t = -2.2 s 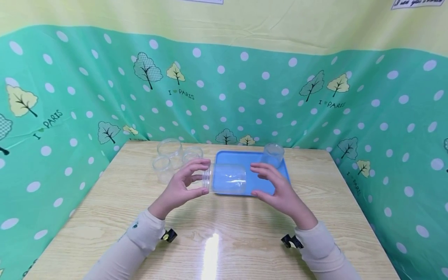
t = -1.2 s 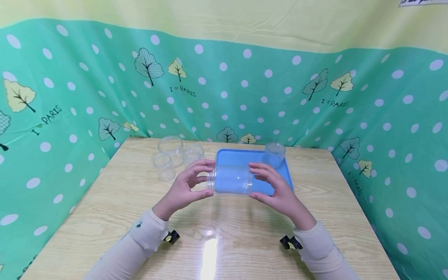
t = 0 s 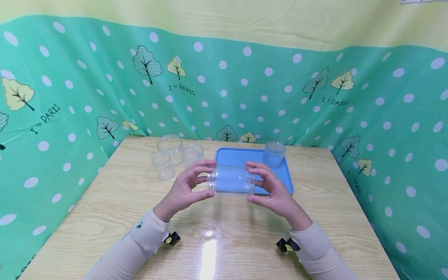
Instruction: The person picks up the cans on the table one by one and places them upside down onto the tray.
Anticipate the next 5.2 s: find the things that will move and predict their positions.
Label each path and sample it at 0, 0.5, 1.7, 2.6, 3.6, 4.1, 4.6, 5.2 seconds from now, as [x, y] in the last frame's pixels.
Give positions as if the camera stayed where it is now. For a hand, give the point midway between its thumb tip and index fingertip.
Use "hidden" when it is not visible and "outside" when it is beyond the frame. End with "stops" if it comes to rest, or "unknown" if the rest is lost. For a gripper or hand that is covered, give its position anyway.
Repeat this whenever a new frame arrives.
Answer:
wide clear plastic jar: [232, 180] [233, 181] [234, 182] [235, 180] [243, 175] [250, 170] [252, 164] [259, 159]
left hand: [210, 184] [211, 185] [211, 186] [210, 183] [208, 184] [211, 190] [215, 198] [214, 202]
right hand: [246, 186] [247, 187] [248, 188] [250, 185] [259, 179] [266, 174] [268, 167] [271, 160]

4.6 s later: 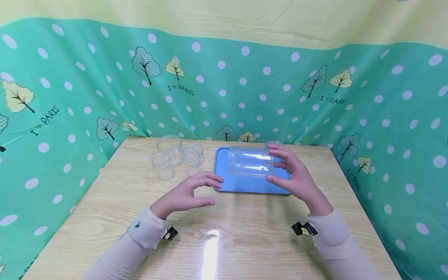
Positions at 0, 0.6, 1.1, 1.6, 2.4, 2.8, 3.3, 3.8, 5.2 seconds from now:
wide clear plastic jar: [251, 163] [257, 158] [262, 160] [267, 161] [269, 164] [271, 166] [275, 169] stops
left hand: [214, 197] [213, 201] [212, 203] [211, 205] stops

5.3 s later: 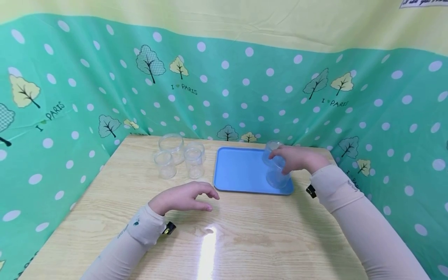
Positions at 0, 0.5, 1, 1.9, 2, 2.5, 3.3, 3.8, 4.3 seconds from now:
right hand: [274, 167] [273, 167] [272, 164] [268, 157] [268, 157] [268, 159] [269, 168] [268, 174] [266, 177]

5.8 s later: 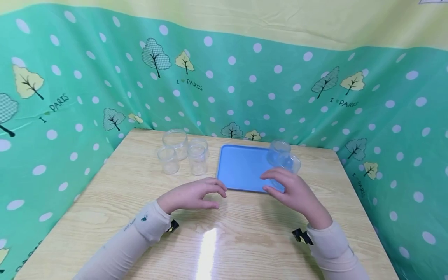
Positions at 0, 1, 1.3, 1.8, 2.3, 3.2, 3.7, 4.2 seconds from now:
left hand: [219, 204] [220, 177] [215, 165] [205, 158] [199, 157] [196, 160] [193, 154] [190, 151]
right hand: [260, 186] [258, 194] [257, 195] [258, 196] stops

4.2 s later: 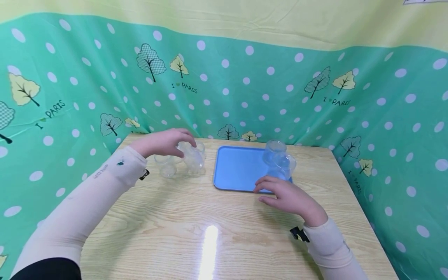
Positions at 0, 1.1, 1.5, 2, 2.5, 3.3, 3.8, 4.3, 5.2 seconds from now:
tall slim clear plastic jar: [191, 156] [206, 153] [213, 155] [218, 158] [227, 162] [236, 168] [233, 169] [236, 173] [239, 174]
left hand: [186, 153] [190, 153] [191, 155] [195, 160] [201, 164] [208, 173] [209, 175] [213, 177] [215, 179]
right hand: [255, 198] [257, 189] [258, 186] [258, 182] [259, 178] [260, 176] [259, 176] [256, 178] [254, 180]

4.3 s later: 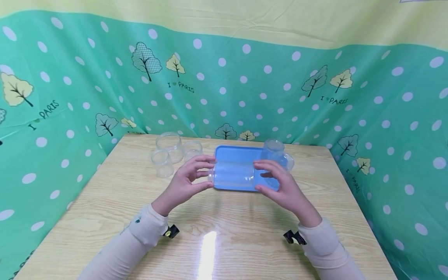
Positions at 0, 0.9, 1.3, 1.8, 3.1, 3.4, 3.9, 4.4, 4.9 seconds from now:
tall slim clear plastic jar: [232, 175] [234, 176] [234, 177] [233, 176] [237, 173] [246, 162] [247, 145] [246, 133] [247, 132]
left hand: [210, 178] [212, 179] [212, 179] [212, 179] [210, 175] [212, 176] [215, 181] [218, 187] [218, 187]
right hand: [254, 178] [251, 180] [250, 179] [249, 179] [253, 175] [262, 164] [263, 145] [259, 131] [253, 127]

